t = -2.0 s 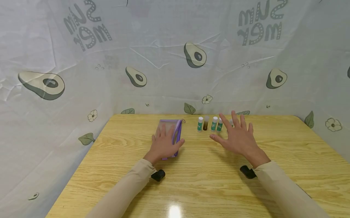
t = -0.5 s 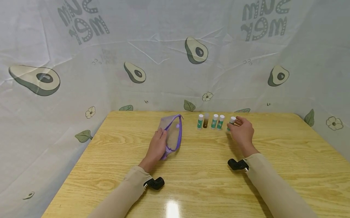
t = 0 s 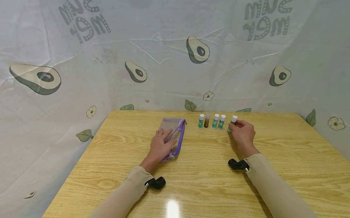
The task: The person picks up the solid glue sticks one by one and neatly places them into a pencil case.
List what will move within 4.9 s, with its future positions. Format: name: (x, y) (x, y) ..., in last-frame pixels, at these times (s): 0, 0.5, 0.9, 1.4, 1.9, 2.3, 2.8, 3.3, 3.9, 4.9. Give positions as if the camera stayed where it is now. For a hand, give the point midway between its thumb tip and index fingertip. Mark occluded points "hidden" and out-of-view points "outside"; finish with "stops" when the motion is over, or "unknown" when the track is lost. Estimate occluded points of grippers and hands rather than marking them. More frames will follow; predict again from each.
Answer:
green and white glue stick: (232, 124) (235, 121) (218, 121) (196, 121) (185, 118) (184, 119) (185, 123) (183, 129) (181, 130) (170, 129)
left hand: (177, 133) (174, 131) (172, 131) (172, 130) (172, 130) (172, 130) (172, 130) (171, 128) (171, 127) unknown
right hand: (236, 122) (237, 119) (221, 119) (200, 119) (189, 116) (188, 117) (188, 121) (186, 128) stops

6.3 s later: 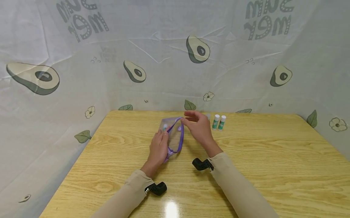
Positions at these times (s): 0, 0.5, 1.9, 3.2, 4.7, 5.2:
right hand: (186, 116) (190, 113) (235, 102) (227, 115) (225, 122) (226, 119)

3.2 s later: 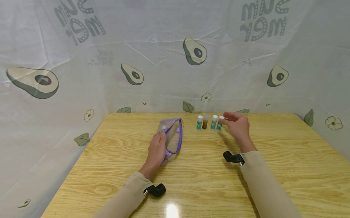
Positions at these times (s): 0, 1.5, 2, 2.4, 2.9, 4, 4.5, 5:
green and white glue stick: (220, 124) (219, 124) (221, 121) (224, 115) (223, 110) (214, 112) (206, 111) (194, 111)
right hand: (225, 116) (223, 123) (224, 120) (227, 114) (227, 109) (218, 110) (210, 109) (197, 110)

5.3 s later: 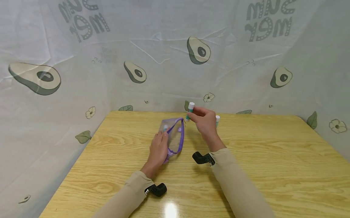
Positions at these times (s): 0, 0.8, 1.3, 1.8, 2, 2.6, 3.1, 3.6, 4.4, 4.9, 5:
green and white glue stick: (189, 111) (185, 115) (183, 124) (181, 132) (181, 133) (170, 133) stops
right hand: (192, 110) (188, 114) (186, 123) (183, 131) (184, 131) (183, 132) (184, 131) (187, 120) (194, 108) (197, 106) (199, 106)

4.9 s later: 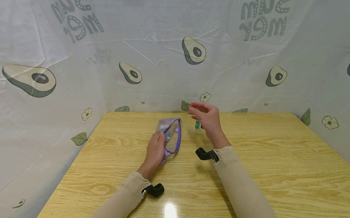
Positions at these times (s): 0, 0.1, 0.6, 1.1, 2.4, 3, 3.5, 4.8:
green and white glue stick: (212, 122) (212, 122) (212, 122) (212, 122) (212, 122) (212, 122) (213, 116) (202, 106)
right hand: (194, 106) (195, 106) (208, 104) (218, 104) (216, 116) (215, 119) (216, 114) (205, 101)

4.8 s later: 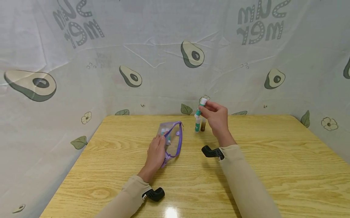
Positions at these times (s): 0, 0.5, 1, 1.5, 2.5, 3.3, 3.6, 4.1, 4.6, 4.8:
green and white glue stick: (200, 108) (189, 115) (183, 122) (181, 126) (172, 138) stops
right hand: (204, 104) (193, 111) (188, 119) (186, 122) (183, 130) (184, 127) (184, 126) (187, 122) (189, 116) (190, 115)

